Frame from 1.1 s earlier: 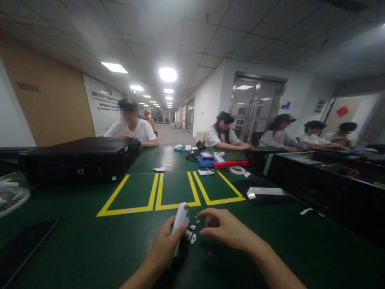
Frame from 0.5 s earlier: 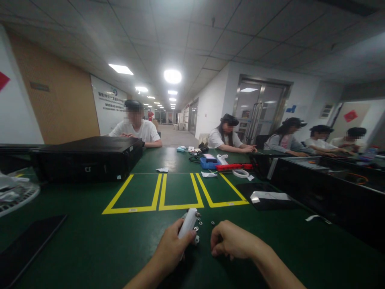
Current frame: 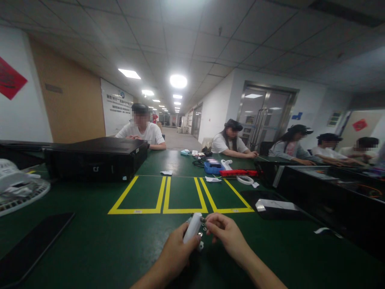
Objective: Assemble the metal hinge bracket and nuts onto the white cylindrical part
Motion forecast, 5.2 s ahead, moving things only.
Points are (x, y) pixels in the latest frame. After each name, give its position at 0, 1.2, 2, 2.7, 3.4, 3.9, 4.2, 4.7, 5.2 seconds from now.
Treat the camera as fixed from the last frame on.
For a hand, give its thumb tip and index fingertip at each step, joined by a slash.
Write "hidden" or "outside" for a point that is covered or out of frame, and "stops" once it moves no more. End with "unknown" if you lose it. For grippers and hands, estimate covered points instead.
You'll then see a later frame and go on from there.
white cylindrical part: (192, 230) (193, 229) (191, 228) (192, 229) (193, 229) (194, 230) (193, 231) (184, 227) (190, 227)
left hand: (199, 236)/(199, 230) (199, 237)/(199, 231) (198, 232)/(196, 229) (199, 236)/(198, 229) (200, 237)/(200, 231) (201, 238)/(201, 234) (201, 239)/(201, 233) (193, 224)/(192, 225) (197, 231)/(195, 228)
right hand: (206, 223)/(208, 225) (205, 220)/(203, 220) (208, 228)/(204, 227) (206, 227)/(205, 229) (204, 221)/(201, 222) (206, 219)/(203, 221) (205, 221)/(200, 220) (206, 228)/(202, 228) (204, 232)/(201, 235)

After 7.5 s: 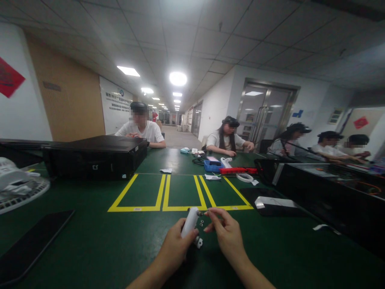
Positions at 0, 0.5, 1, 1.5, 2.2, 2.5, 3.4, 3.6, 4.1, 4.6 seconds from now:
white cylindrical part: (189, 224) (187, 222) (185, 222) (179, 222) (181, 220) (187, 221) (195, 232) (195, 236) (192, 236) (178, 218)
metal hinge bracket: (199, 242) (199, 242) (199, 242) (199, 242) (222, 211) (210, 224) (218, 245) (219, 249) (213, 249) (195, 219)
shiny metal spacer nut: (200, 213) (198, 212) (194, 208) hidden hidden hidden hidden hidden hidden hidden
left hand: (197, 230)/(196, 226) (196, 229)/(193, 220) (192, 224)/(189, 220) (188, 218)/(186, 218) (190, 220)/(187, 218) (196, 226)/(193, 220) (193, 244)/(199, 234) (205, 244)/(197, 240) (198, 241)/(187, 238) (187, 212)/(181, 233)
right hand: (209, 211)/(208, 213) (220, 215)/(216, 217) (223, 221)/(219, 219) (215, 224)/(213, 223) (220, 212)/(219, 208) (209, 225)/(204, 214) (212, 247)/(200, 228) (209, 251)/(198, 230) (204, 258)/(192, 227) (203, 216)/(198, 206)

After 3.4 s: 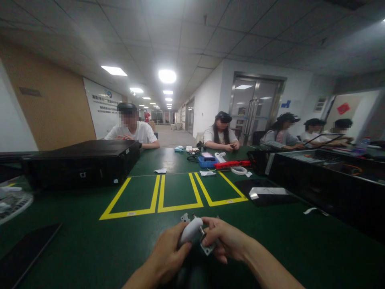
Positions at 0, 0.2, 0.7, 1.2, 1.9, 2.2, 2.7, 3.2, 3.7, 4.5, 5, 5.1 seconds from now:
white cylindrical part: (190, 231) (190, 235) (187, 235) (172, 219) (171, 236) (172, 238) (179, 225) stops
metal hinge bracket: (207, 245) (206, 250) (202, 250) (187, 220) (173, 211) (176, 212) (192, 223) (187, 222) (188, 221) (186, 220) (186, 216) (185, 217)
small metal nut: (211, 221) (211, 221) (211, 221) (211, 221) (211, 221) (211, 220) (200, 216) (189, 221) (190, 220) (187, 219) hidden hidden
left hand: (189, 243)/(195, 232) (200, 243)/(192, 239) (193, 240)/(183, 238) (181, 212)/(176, 234) (167, 210)/(182, 228) (171, 212)/(182, 232) (184, 217)/(186, 237) (185, 218)/(187, 235) (186, 219)/(186, 236) (185, 218)/(186, 235) (184, 215)/(188, 237) (184, 215)/(188, 237)
right hand: (206, 244)/(194, 226) (204, 249)/(192, 229) (198, 257)/(187, 227) (196, 215)/(192, 205) (215, 220)/(212, 215) (214, 221)/(210, 221) (204, 215)/(202, 216) (195, 223)/(188, 223) (195, 222)/(188, 221) (193, 224)/(186, 224) (194, 223)/(188, 224) (193, 223)/(188, 226)

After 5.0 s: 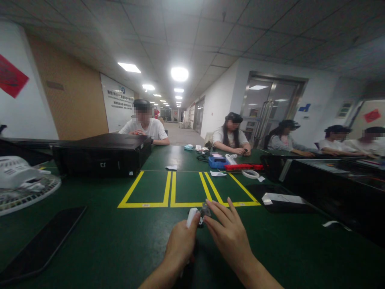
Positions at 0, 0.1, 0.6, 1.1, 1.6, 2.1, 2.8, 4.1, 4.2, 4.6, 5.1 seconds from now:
metal hinge bracket: (205, 212) (205, 212) (203, 217) (203, 217) (211, 215) (211, 216) (210, 222) (208, 223) stops
left hand: (199, 211)/(201, 233) (199, 211)/(201, 233) (200, 214)/(200, 232) (201, 214)/(201, 231) (202, 215)/(201, 233) (203, 216)/(203, 234) (203, 218)/(202, 236) (201, 219)/(199, 234) stops

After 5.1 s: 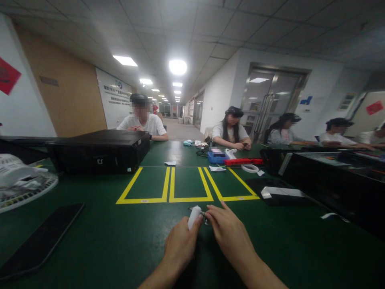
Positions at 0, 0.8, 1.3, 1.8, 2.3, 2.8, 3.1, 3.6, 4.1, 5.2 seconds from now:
white cylindrical part: (194, 218) (193, 218) (195, 219) (195, 219) (192, 218) (192, 218) (198, 225) (207, 232) (205, 232) (211, 245)
metal hinge bracket: (206, 219) (208, 221) (210, 222) (210, 224) (207, 221) (208, 222) (210, 232) (216, 239) (216, 239) (224, 249)
left hand: (199, 215)/(196, 230) (198, 216)/(195, 229) (199, 218)/(196, 231) (202, 218)/(196, 231) (199, 216)/(196, 228) (199, 218)/(192, 227) (200, 231)/(191, 228) (204, 237)/(200, 229) (201, 239)/(198, 232) (208, 256)/(211, 236)
right hand: (212, 215)/(203, 216) (211, 214)/(205, 212) (208, 218)/(205, 220) (210, 219)/(205, 220) (209, 217)/(205, 216) (213, 209)/(209, 210) (215, 203)/(209, 212) (223, 199)/(219, 204) (225, 206)/(221, 205) (217, 208)/(215, 206)

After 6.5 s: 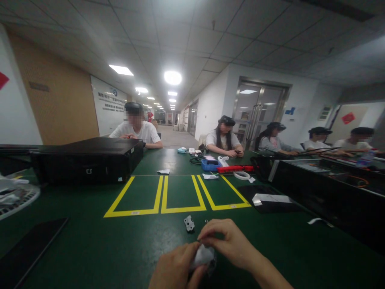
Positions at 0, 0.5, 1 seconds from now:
white cylindrical part: (202, 257) (202, 257) (205, 264)
small metal nut: (199, 241) (201, 240) (207, 247)
left hand: (196, 270)/(203, 249) (198, 271)/(204, 250) (201, 280)/(205, 261)
right hand: (199, 237)/(198, 242) (201, 238)/(200, 240) (210, 259)/(207, 254)

